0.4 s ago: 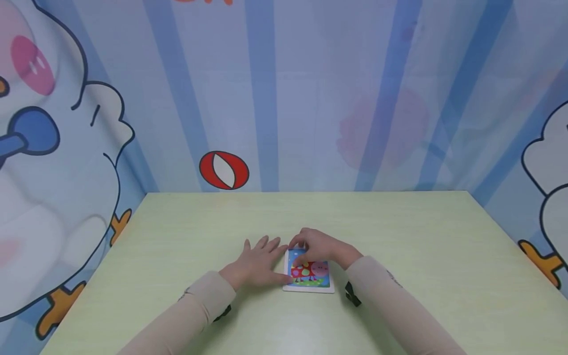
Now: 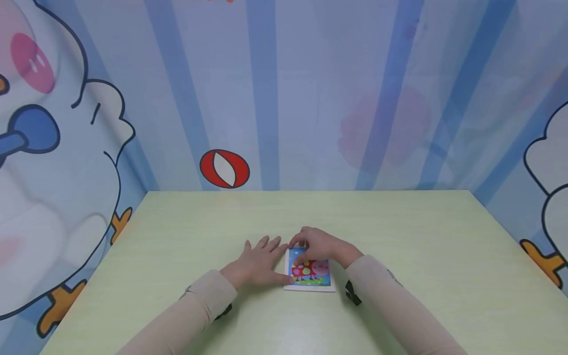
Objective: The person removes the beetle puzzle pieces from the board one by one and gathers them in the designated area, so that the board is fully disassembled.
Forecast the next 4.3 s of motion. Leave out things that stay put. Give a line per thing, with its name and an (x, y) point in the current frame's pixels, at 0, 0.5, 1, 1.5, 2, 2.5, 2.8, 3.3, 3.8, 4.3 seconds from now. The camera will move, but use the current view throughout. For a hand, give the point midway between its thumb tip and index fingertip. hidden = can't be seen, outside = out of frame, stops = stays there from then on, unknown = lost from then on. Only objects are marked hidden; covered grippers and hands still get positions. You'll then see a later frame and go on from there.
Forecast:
blue corner puzzle piece with yellow tab: (296, 253) (296, 253) (297, 252) (296, 251) (296, 251) (297, 250) (297, 250) (304, 239) (334, 226) (339, 227)
right hand: (290, 251) (290, 250) (290, 249) (291, 247) (292, 247) (293, 246) (293, 243) (303, 230) (330, 218) (335, 219)

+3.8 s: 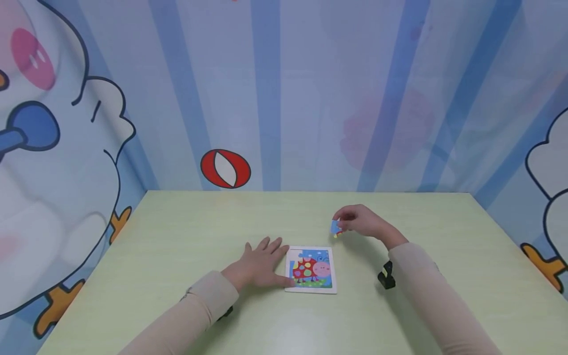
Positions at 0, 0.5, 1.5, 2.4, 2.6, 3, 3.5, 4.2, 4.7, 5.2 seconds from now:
right hand: (331, 219) (336, 220) (335, 223) (316, 220) (310, 225) (303, 241) (301, 250) stops

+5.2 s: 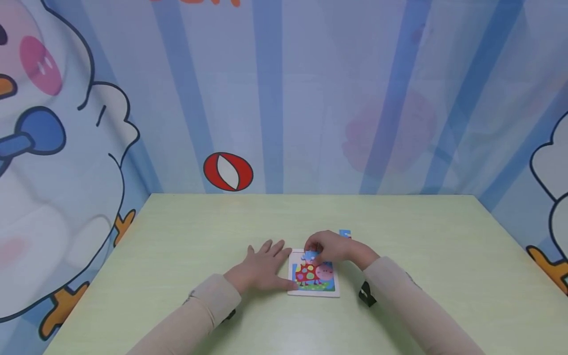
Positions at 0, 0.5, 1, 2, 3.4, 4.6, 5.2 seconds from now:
blue edge puzzle piece with red patch: (311, 256) (311, 255) (311, 255) (318, 245) (364, 233) stops
right hand: (306, 252) (306, 251) (306, 251) (316, 239) (356, 225) (354, 219) (333, 221)

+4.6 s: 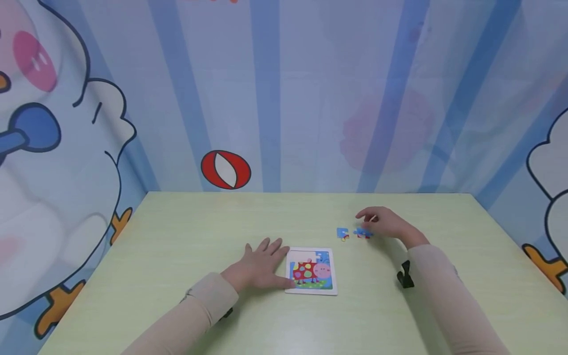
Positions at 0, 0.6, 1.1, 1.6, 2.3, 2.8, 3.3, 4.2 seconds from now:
right hand: (352, 218) (331, 220) (320, 237) (315, 252) (315, 258) (316, 258) (315, 255) (319, 242)

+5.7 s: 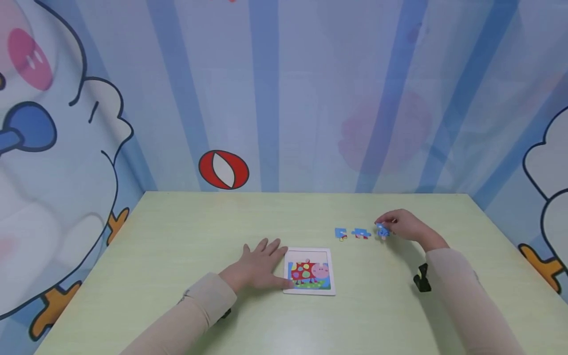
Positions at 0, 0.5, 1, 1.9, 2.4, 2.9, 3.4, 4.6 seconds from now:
right hand: (371, 220) (373, 225) (374, 225) (343, 216) (312, 236) (292, 254) (292, 261) (293, 262)

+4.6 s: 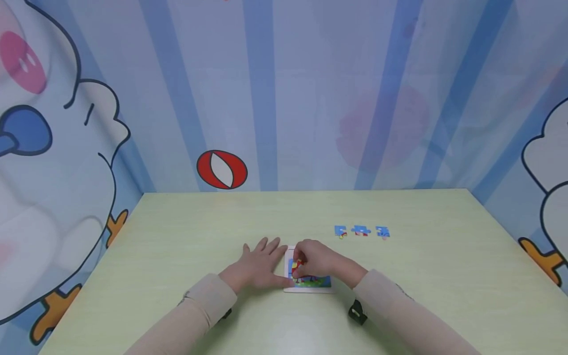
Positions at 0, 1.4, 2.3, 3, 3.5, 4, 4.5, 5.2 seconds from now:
red spotted puzzle piece with blue edge: (296, 266) (299, 263) (343, 250) (344, 254) (344, 255) (344, 255) (345, 255) hidden
right hand: (293, 261) (299, 251) (339, 241) (340, 245) (340, 245) (339, 245) (330, 238) (308, 249)

